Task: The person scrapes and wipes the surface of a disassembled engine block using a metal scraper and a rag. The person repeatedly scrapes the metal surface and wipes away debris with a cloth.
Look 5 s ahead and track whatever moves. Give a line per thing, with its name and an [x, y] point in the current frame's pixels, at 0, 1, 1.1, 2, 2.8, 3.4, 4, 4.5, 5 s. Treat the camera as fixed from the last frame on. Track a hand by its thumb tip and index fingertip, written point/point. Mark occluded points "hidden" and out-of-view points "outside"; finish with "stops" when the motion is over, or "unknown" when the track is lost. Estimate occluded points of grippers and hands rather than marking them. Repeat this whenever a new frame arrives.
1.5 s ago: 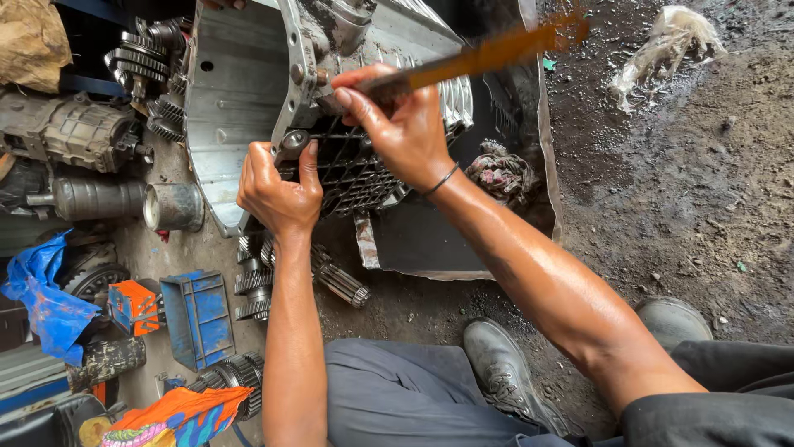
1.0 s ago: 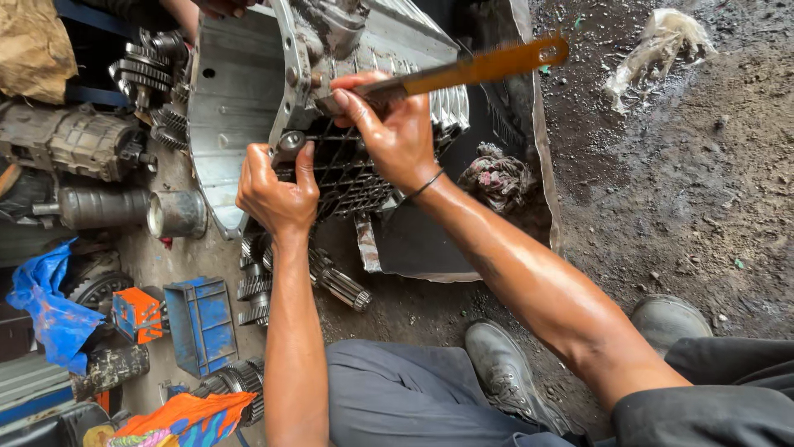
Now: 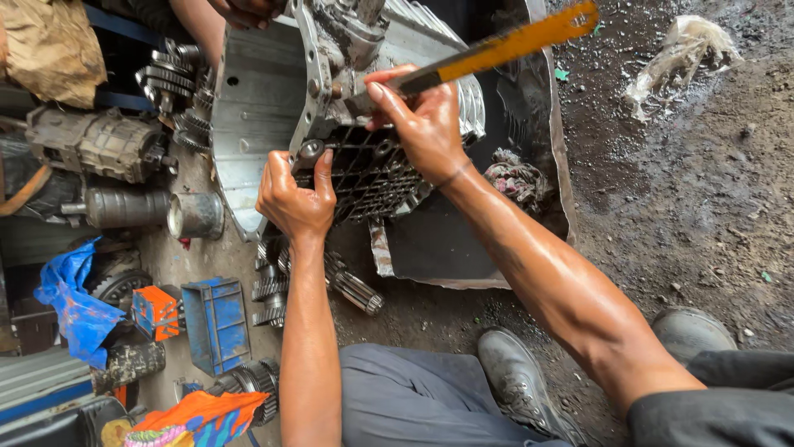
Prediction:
yellow hacksaw blade scraper: [471, 60] [440, 37] [445, 37] [449, 24] [447, 47] [451, 73] [460, 64] [458, 67] [460, 58]

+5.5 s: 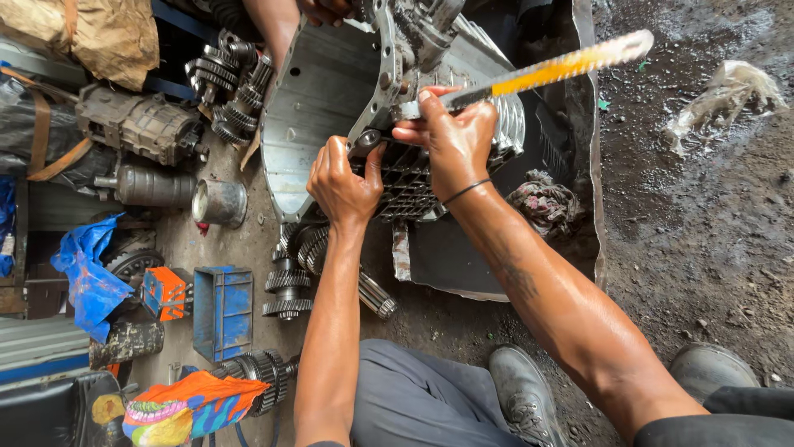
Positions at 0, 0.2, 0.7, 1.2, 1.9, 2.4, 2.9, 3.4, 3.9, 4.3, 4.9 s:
yellow hacksaw blade scraper: [516, 83] [503, 94] [512, 77] [516, 60] [525, 92] [510, 133] [513, 127] [518, 97] [556, 87] [515, 76] [472, 62]
ribbed silver engine block casing: [390, 106] [387, 105] [389, 104] [391, 103] [400, 108] [397, 105] [398, 106] [393, 93] [377, 116] [403, 110] [401, 111]
right hand: [426, 94]/[423, 94] [425, 92]/[423, 93] [430, 86]/[427, 87] [428, 83]/[426, 85] [431, 101]/[425, 103] [426, 104]/[429, 102] [426, 99]/[431, 96] [454, 80]/[456, 73] [451, 94]/[459, 91] [435, 87]/[434, 82] [428, 81]/[428, 81]

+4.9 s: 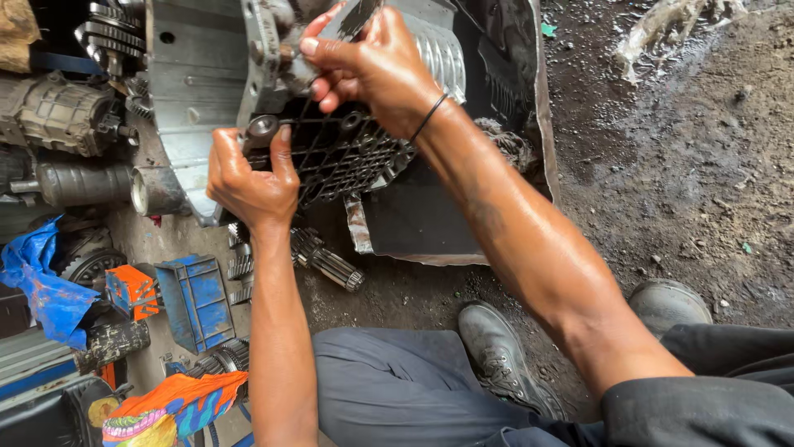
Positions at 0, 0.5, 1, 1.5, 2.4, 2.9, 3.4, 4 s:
yellow hacksaw blade scraper: [360, 12] [366, 1] outside outside [410, 52] [441, 53] [428, 45] [427, 40]
left hand: [289, 122]/[253, 144] [291, 124]/[253, 145] [290, 125]/[251, 144] [290, 129]/[253, 145] [289, 135]/[256, 153] [306, 138]/[275, 148] stops
right hand: [309, 45]/[313, 44] [314, 49]/[319, 45] [306, 45]/[314, 42] [297, 61]/[306, 61] [327, 74]/[332, 72] [357, 70]/[359, 63] stops

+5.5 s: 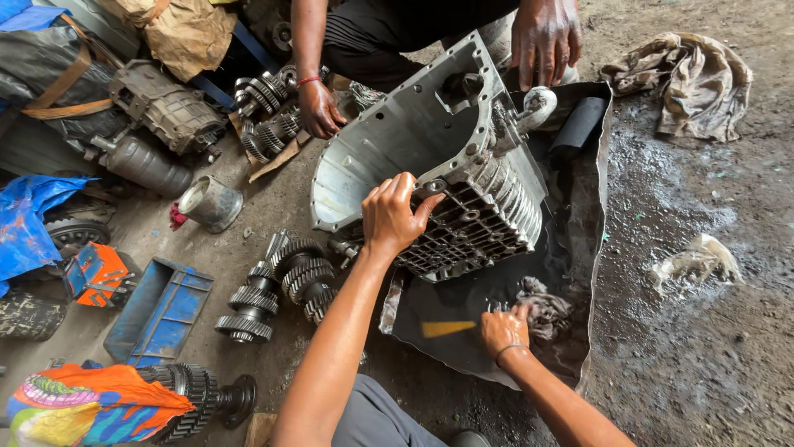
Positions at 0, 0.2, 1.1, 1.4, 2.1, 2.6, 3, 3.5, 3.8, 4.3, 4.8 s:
yellow hacksaw blade scraper: [462, 327] [458, 297] [466, 309] [467, 296] [470, 260] [450, 302] [465, 349] hidden hidden hidden hidden
dirty crumpled wiping rag: [545, 310] [545, 310] [545, 310] [545, 310] [545, 310] [545, 310] [545, 310] [526, 276] [521, 274] [518, 277] [492, 204]
right hand: [489, 323]/[492, 323] [484, 298]/[484, 289] [477, 303]/[474, 299] [474, 288]/[473, 284] [479, 289]/[464, 274] [474, 319]/[467, 305] [465, 346]/[479, 331] [515, 304]/[515, 273] [510, 297]/[510, 279] [511, 309]/[496, 295] [505, 187]/[499, 171]

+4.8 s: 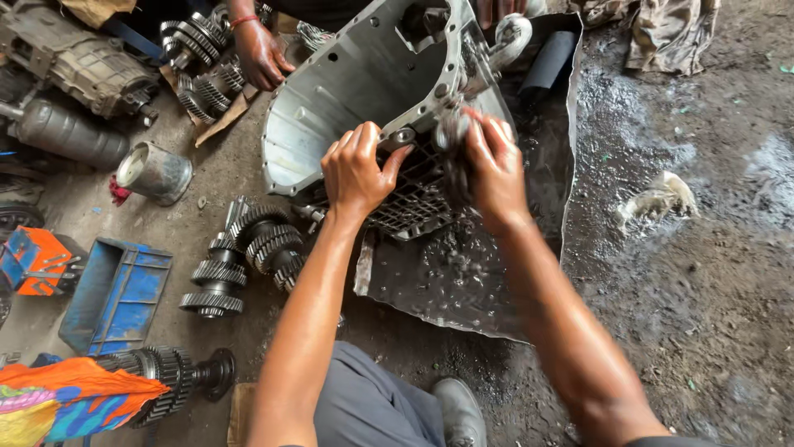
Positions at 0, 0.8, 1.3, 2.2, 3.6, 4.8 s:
dirty crumpled wiping rag: [454, 147] [453, 109] [477, 96] [529, 209] [503, 112] [502, 96]
ribbed silver engine block casing: [391, 114] [390, 109] [390, 110] [413, 116] [406, 115] [402, 112]
right hand: [468, 129]/[461, 112] [457, 126]/[462, 100] [465, 99]/[473, 81] [488, 235]/[501, 217] [465, 158]/[461, 145] [462, 125]/[472, 107]

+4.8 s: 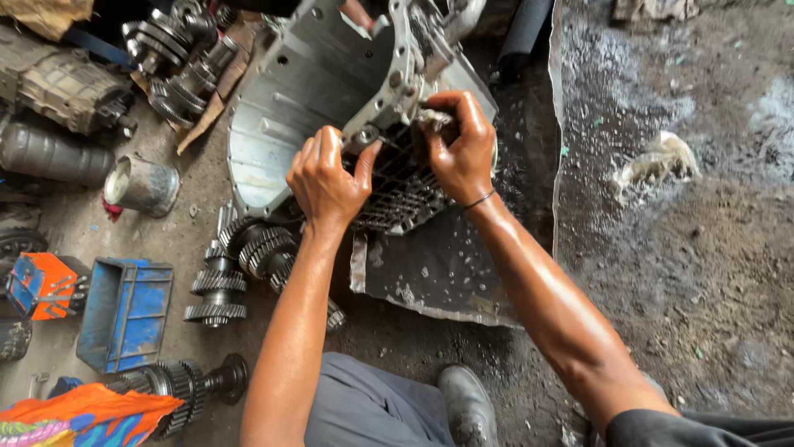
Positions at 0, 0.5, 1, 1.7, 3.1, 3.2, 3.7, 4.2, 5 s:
dirty crumpled wiping rag: [434, 120] [475, 109] [466, 90] [461, 122] [458, 158] [470, 153] [473, 226] [476, 220] [465, 137]
ribbed silver engine block casing: [362, 112] [366, 109] [358, 119] [364, 109] [346, 132] [346, 133] [342, 129] stops
right hand: [429, 120]/[436, 101] [465, 106]/[478, 89] [466, 105]/[468, 80] [456, 133]/[456, 114] [456, 153]/[460, 147] [468, 156]/[467, 148] [477, 245]/[462, 222] [475, 220]/[471, 205] [463, 162]/[453, 138]

